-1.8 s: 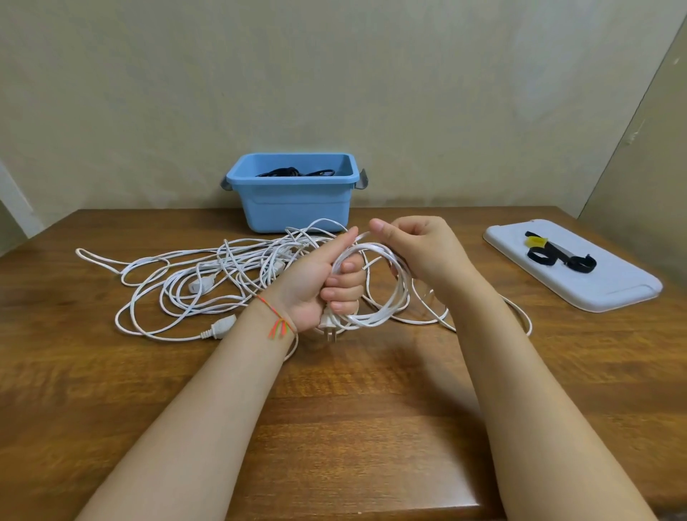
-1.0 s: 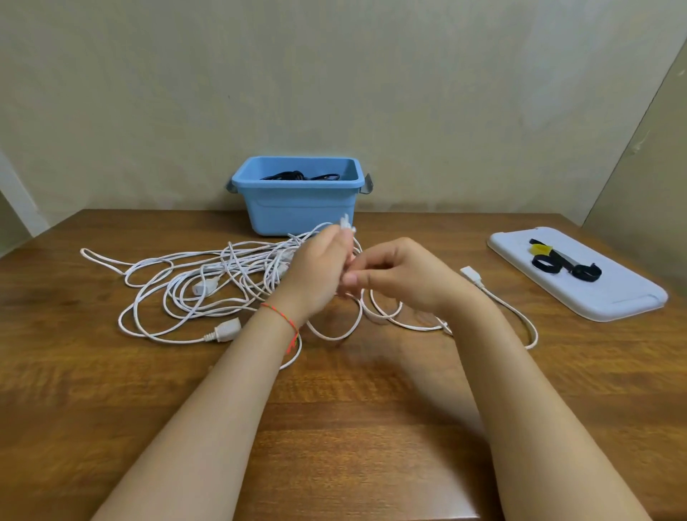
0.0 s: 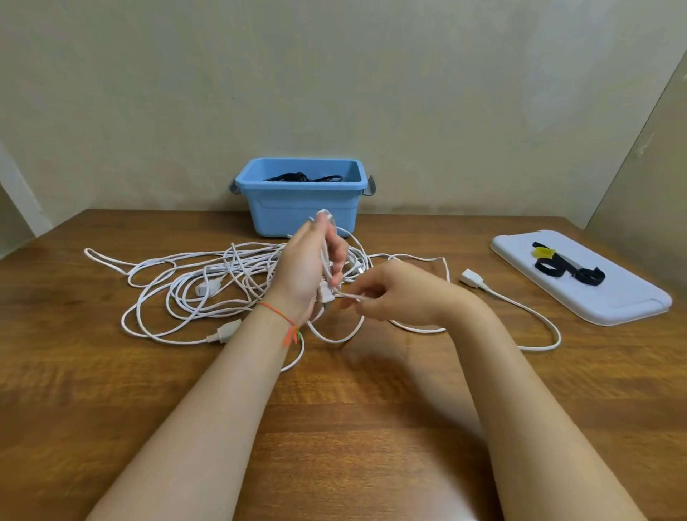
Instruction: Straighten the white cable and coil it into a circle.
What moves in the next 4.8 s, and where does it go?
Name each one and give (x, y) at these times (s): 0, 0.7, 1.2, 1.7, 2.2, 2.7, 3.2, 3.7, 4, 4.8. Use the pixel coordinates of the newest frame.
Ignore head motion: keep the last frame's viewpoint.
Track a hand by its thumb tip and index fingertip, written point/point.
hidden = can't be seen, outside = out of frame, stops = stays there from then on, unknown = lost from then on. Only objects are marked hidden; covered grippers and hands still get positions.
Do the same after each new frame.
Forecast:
coiled white extension cable: (326, 263) (368, 286) (334, 258) (349, 258) (380, 304) (374, 275) (297, 230) (369, 286) (370, 277) (362, 260)
left hand: (322, 213)/(337, 240) (360, 231)/(347, 270) (302, 232)/(296, 257) (334, 224)/(341, 261) (380, 241)/(357, 283) (338, 217)/(329, 257) (284, 203)/(301, 235) (377, 231)/(368, 281) (350, 220)/(338, 257) (332, 221)/(333, 262)
right hand: (352, 304)/(342, 308) (365, 225)/(372, 261) (392, 243)/(401, 271) (357, 296)/(353, 302) (373, 241)/(380, 252) (374, 224)/(388, 264) (378, 281)/(384, 285) (382, 245)/(377, 235) (389, 231)/(386, 239) (372, 247)/(360, 252)

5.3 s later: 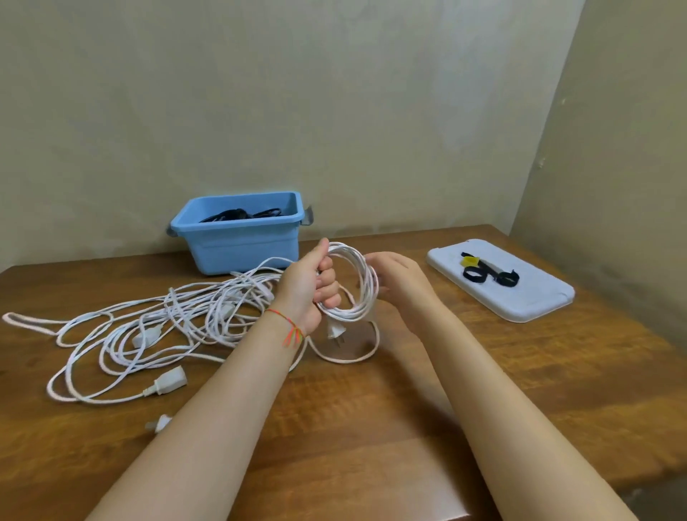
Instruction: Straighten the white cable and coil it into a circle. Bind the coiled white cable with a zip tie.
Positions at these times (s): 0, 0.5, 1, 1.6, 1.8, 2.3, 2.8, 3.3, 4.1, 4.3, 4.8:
coiled white extension cable: (349, 283) (420, 277) (387, 275) (336, 307) (334, 308) (333, 306) (321, 291) (332, 300) (321, 299) (321, 299) (310, 298)
black hook-and-loop cable tie: (474, 274) (454, 259) (434, 245) (344, 263) (345, 281) (345, 278) (348, 291) (338, 276) (315, 279) (318, 280) (310, 279)
left hand: (331, 240)/(326, 267) (417, 240)/(407, 261) (378, 247)/(372, 260) (341, 273)/(336, 283) (336, 273)/(334, 285) (341, 275)/(338, 284) (335, 273)/(330, 283) (317, 252)/(329, 292) (296, 267)/(305, 285) (299, 267)/(304, 287) (286, 268)/(291, 284)
right hand: (372, 262)/(365, 265) (472, 276)/(467, 265) (425, 251)/(423, 250) (347, 254)/(346, 269) (346, 262)/(338, 271) (352, 264)/(346, 271) (342, 279)/(335, 290) (338, 267)/(323, 262) (329, 283)/(333, 278) (331, 290)/(335, 286) (327, 298)/(331, 290)

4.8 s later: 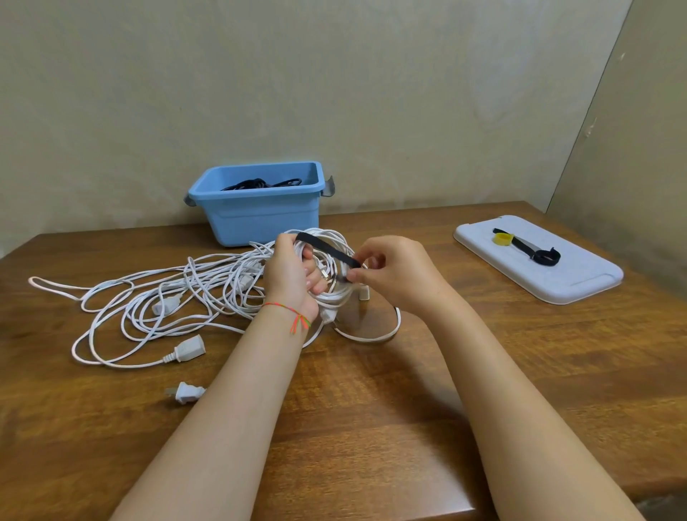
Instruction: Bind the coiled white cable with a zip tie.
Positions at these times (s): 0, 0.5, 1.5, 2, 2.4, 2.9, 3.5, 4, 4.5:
coiled white extension cable: (328, 271) (340, 274) (373, 300) (381, 315) (379, 314) (363, 295) (364, 302) (361, 298) (367, 299)
black hook-and-loop cable tie: (330, 249) (330, 243) (373, 272) (399, 246) (393, 244) (350, 249) (352, 240) (345, 239) (354, 241)
left hand: (304, 239)/(309, 255) (320, 235)/(331, 249) (372, 251)/(374, 271) (391, 278)/(382, 286) (384, 274)/(381, 276) (345, 247)/(360, 254) (351, 250)/(357, 256) (347, 248)/(347, 256) (351, 247)/(357, 250)
right hand: (347, 271)/(351, 263) (364, 265)/(334, 244) (380, 256)/(366, 251) (413, 211)/(406, 209) (409, 212)/(414, 205) (358, 258)/(353, 248) (352, 267)/(356, 259) (349, 264)/(352, 252) (357, 261)/(358, 255)

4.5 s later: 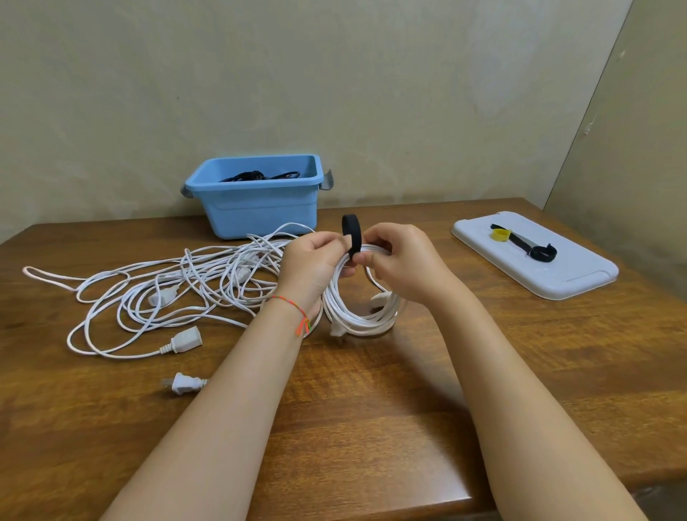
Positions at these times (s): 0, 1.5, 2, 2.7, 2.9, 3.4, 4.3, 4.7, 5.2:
black hook-and-loop cable tie: (352, 234) (367, 265) (358, 237) (354, 234) (344, 236) (349, 234) (360, 247) (353, 245) (361, 246)
left hand: (349, 240)/(355, 243) (364, 247)/(364, 244) (360, 251)/(356, 239) (350, 241)/(364, 246) (349, 244)/(357, 247) (351, 240)/(356, 242) (365, 257)/(359, 245) (364, 252)/(351, 265) (365, 252)/(368, 242)
right hand: (355, 254)/(355, 248) (369, 252)/(366, 240) (367, 246)/(363, 235) (355, 251)/(353, 238) (352, 254)/(349, 243) (356, 252)/(359, 245) (366, 248)/(366, 251) (364, 248)/(362, 247) (370, 246)/(370, 249)

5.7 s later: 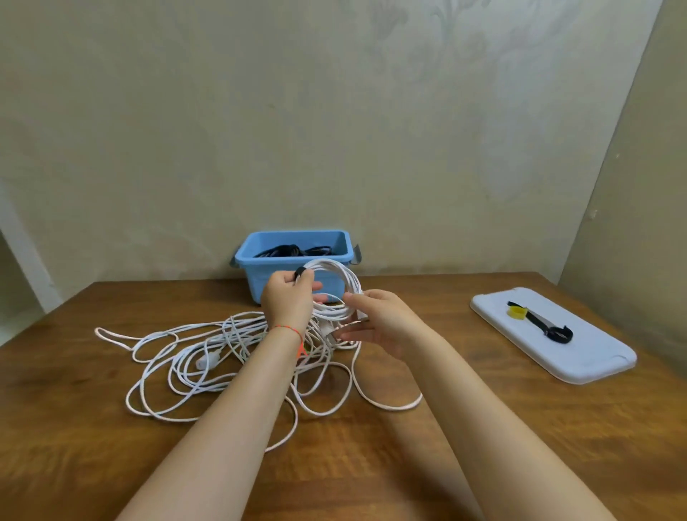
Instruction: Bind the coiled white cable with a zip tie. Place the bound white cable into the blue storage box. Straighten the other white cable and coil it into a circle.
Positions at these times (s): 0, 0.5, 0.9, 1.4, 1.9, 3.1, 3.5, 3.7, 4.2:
coiled white extension cable: (331, 290) (299, 225) (277, 249) stops
black hook-and-loop cable tie: (299, 273) (282, 215) (271, 231) (259, 248) stops
tangled white extension cable: (245, 349) (245, 349) (245, 349) (245, 349) (270, 349) (278, 357) (289, 355) (287, 354) (282, 355)
left hand: (306, 269)/(306, 276) (264, 267)/(252, 254) (277, 256)/(262, 237) (292, 261)/(293, 260) (299, 304)/(299, 310) (333, 319)/(327, 293) (304, 314)/(305, 307) (353, 308)/(346, 276) (336, 342)/(334, 329)
right hand: (342, 297)/(343, 305) (310, 230)/(312, 237) (309, 238)/(307, 242) (324, 254)/(312, 260) (314, 283)/(318, 296) (335, 284)/(346, 306) (398, 298)/(396, 309) (346, 281)/(352, 303) (395, 308)/(391, 301)

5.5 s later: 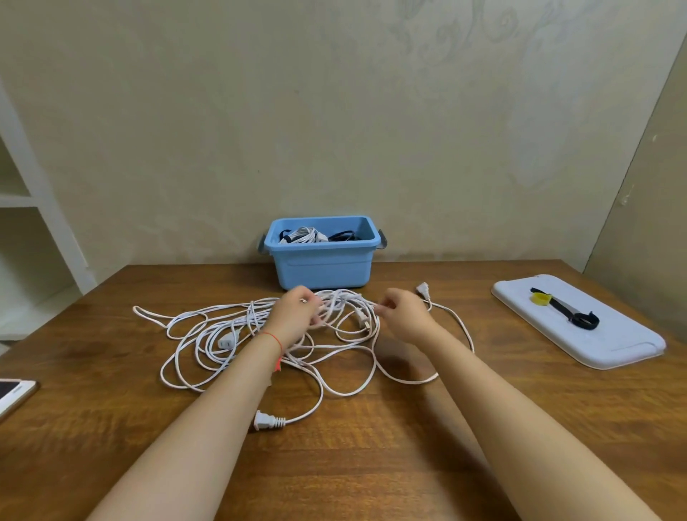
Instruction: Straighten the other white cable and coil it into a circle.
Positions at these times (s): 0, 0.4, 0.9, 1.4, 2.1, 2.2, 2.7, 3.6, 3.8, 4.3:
tangled white extension cable: (301, 335) (307, 332) (313, 333) (317, 329) (316, 328) (320, 328) (311, 320) (310, 324) (310, 331) (294, 319)
left hand: (317, 295)/(319, 305) (310, 274)/(317, 284) (320, 281)/(337, 263) (362, 260)/(363, 273) (353, 256)/(351, 233) (376, 260)/(385, 249) (254, 240)/(268, 247) (313, 235)/(315, 237) (378, 314)/(371, 315) (310, 268)/(309, 274)
right hand: (377, 305)/(379, 310) (406, 304)/(387, 306) (362, 285)/(357, 289) (385, 263)/(382, 265) (372, 271)/(364, 272) (364, 276)/(356, 277) (449, 255)/(443, 252) (373, 298)/(374, 300) (384, 264)/(385, 270) (393, 269)/(388, 278)

